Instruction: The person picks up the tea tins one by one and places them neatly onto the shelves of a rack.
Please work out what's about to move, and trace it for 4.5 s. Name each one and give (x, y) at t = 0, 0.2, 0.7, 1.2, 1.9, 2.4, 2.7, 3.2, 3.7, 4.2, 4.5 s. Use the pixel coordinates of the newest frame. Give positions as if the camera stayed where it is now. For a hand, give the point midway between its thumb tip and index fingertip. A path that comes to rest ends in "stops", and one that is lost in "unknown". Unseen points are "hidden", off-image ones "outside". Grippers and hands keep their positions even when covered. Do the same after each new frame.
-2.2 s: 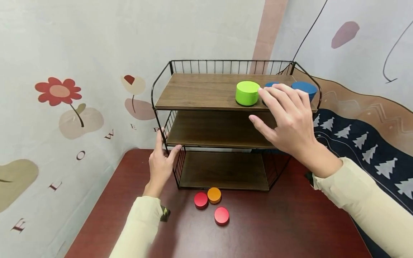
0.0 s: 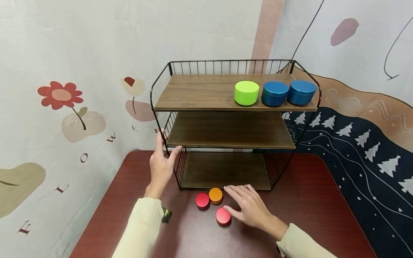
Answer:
red round tea tin: (223, 216) (223, 216) (223, 216) (222, 217) (222, 217) (222, 217) (222, 218) (222, 218) (217, 215) (217, 199) (216, 183)
right hand: (218, 198) (217, 204) (216, 215) (216, 220) (215, 219) (215, 220) (216, 221) (215, 220) (212, 216) (211, 199) (211, 184)

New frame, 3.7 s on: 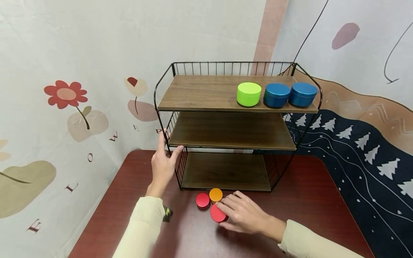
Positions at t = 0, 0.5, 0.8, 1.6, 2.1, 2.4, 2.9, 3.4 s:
red round tea tin: (219, 213) (219, 197) (219, 182) (215, 146) (217, 126) (221, 107) (222, 96) (221, 95)
right hand: (213, 215) (212, 198) (212, 184) (209, 146) (212, 126) (215, 108) (216, 95) (215, 93)

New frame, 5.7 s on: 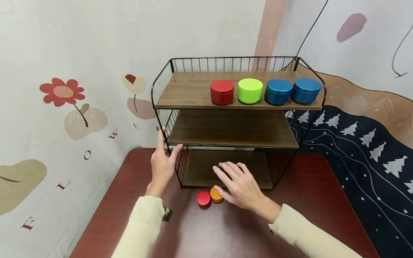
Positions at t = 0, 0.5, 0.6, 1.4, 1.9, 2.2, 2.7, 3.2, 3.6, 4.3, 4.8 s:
orange round tea tin: (216, 195) (216, 195) (216, 195) (216, 195) (217, 193) (217, 194) (217, 193) (217, 197) (219, 199) (214, 200) (209, 188)
right hand: (209, 177) (209, 186) (210, 187) (211, 193) (210, 195) (209, 195) (210, 195) (210, 198) (212, 201) (207, 202) (203, 190)

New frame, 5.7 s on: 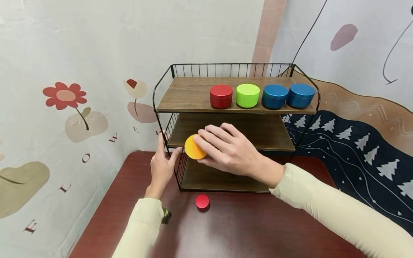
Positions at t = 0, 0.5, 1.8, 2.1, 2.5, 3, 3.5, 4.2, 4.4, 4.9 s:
orange round tea tin: (196, 147) (190, 114) (196, 95) stops
right hand: (191, 148) (184, 115) (188, 94) (188, 92) (190, 101) (193, 137) (193, 157) (193, 179) (193, 183) (195, 193)

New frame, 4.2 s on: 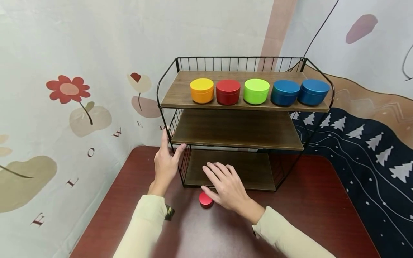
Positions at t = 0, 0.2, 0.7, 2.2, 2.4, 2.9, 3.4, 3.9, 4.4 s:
red round tea tin: (206, 199) (206, 199) (206, 199) (206, 201) (205, 202) (201, 203) (199, 203) (196, 196) (185, 171)
right hand: (197, 177) (198, 181) (199, 191) (198, 202) (197, 203) (194, 205) (192, 205) (189, 197) (179, 170)

